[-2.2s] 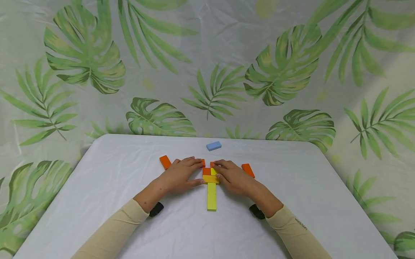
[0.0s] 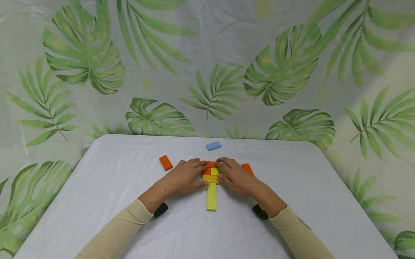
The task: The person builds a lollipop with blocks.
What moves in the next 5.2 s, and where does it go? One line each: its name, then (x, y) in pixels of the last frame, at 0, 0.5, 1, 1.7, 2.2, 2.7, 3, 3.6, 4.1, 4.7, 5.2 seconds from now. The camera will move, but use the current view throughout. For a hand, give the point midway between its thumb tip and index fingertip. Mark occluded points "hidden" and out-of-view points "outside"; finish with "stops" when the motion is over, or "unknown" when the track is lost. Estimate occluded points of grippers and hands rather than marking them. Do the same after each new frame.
orange rectangular block: (248, 170) (248, 170) (247, 170) (247, 171) (246, 171) (242, 171) (240, 171) (233, 170) (227, 170) (222, 169) (222, 169)
right hand: (219, 169) (228, 171) (239, 174) (249, 177) (248, 178) (244, 178) (241, 179) (234, 178) (228, 177) (223, 176) (222, 176)

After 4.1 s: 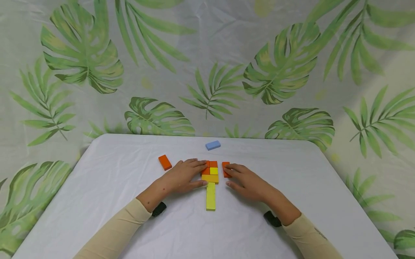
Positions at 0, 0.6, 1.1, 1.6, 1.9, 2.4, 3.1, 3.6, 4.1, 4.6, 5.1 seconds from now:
orange rectangular block: (165, 162) (165, 162) (165, 162) (165, 162) (165, 162) (165, 162) (166, 164) (168, 162) (175, 163) (181, 164) (189, 165)

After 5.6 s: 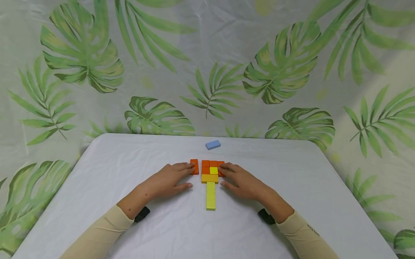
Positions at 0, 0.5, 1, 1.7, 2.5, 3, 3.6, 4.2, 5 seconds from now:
right hand: (222, 176) (222, 176) (222, 176) (222, 176) (221, 175) (221, 166) (218, 154) (213, 151) (210, 154)

